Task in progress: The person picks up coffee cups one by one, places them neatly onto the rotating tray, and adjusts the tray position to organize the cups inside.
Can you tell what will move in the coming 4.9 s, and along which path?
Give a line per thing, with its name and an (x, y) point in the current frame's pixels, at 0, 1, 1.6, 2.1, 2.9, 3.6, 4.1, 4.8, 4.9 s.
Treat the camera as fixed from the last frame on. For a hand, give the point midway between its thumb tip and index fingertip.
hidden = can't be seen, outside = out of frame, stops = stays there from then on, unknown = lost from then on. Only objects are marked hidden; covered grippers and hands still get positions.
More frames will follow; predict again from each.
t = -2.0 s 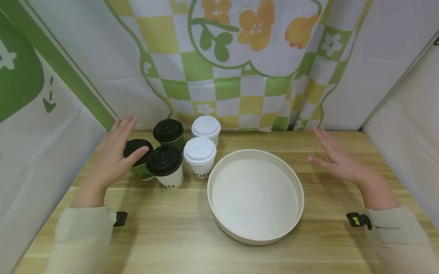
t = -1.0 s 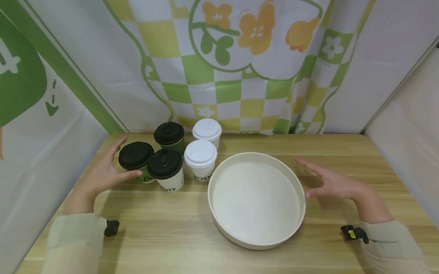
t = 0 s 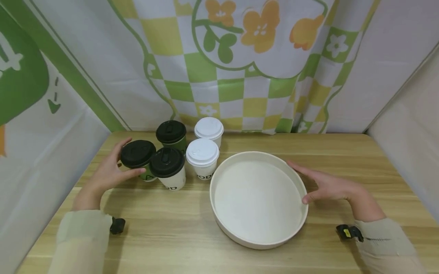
green coffee cup with black lid: (141, 160) (136, 161) (130, 153) (128, 147) (127, 132) (151, 128) (190, 143) (233, 169) (236, 173)
left hand: (134, 152) (132, 154) (126, 147) (125, 141) (123, 130) (145, 129) (183, 143) (228, 169) (231, 172)

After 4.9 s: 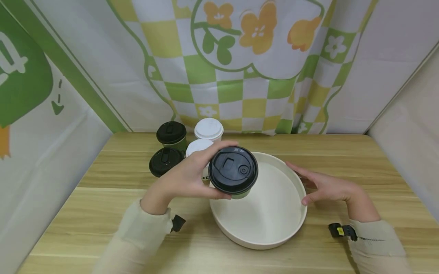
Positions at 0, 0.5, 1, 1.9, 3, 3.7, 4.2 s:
green coffee cup with black lid: (234, 172) (247, 186) (255, 198) (260, 212) stops
left hand: (229, 172) (241, 183) (248, 196) (253, 209) (244, 202) (221, 173) (198, 158)

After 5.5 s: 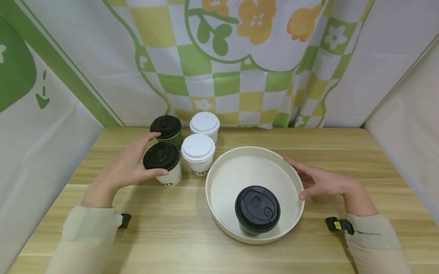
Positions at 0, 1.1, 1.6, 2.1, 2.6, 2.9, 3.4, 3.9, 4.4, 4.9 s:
white coffee cup with black lid: (164, 164) (164, 163) (163, 164) (159, 166) (156, 168) (157, 171) (163, 173) (170, 177) (176, 180) (177, 181)
left hand: (160, 152) (161, 157) (161, 158) (157, 158) (154, 161) (155, 164) (161, 168) (167, 173) (174, 175) (175, 175)
right hand: (283, 175) (284, 175) (284, 175) (283, 176) (284, 176) (284, 176) (285, 177) (285, 179) (286, 182) (287, 185)

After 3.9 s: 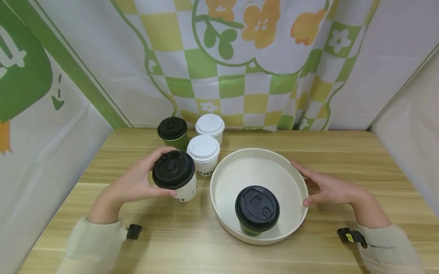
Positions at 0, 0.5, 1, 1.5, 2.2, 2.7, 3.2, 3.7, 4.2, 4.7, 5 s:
white coffee cup with black lid: (176, 175) (182, 178) (183, 179) (184, 180) (185, 181) stops
left hand: (173, 172) (180, 174) (180, 174) (181, 175) (182, 177) stops
right hand: (289, 180) (290, 183) (291, 186) (294, 172) (283, 169) (283, 171) (286, 174) (289, 179) (290, 183) (291, 188) (295, 182)

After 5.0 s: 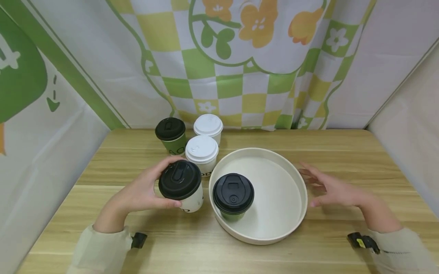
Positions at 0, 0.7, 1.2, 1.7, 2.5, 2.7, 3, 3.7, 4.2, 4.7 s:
white coffee cup with black lid: (182, 185) (180, 186) (181, 188) (183, 190) (190, 201) (193, 203) (198, 206) (228, 213) (249, 211) (263, 209)
left hand: (180, 181) (176, 181) (178, 184) (181, 188) (188, 199) (191, 200) (197, 204) (225, 213) (246, 213) (259, 209)
right hand: (293, 181) (280, 165) (281, 167) (285, 171) (288, 175) (288, 176) stops

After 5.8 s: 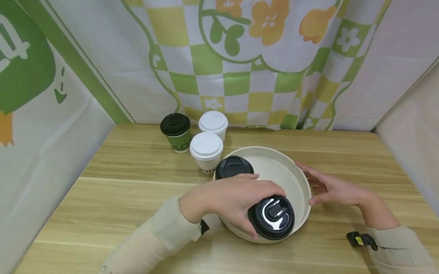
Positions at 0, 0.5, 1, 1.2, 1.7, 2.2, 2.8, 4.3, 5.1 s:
left hand: (264, 215) (263, 212) (266, 208) (265, 201) (231, 162) (193, 136) (173, 122) (172, 126) (171, 128)

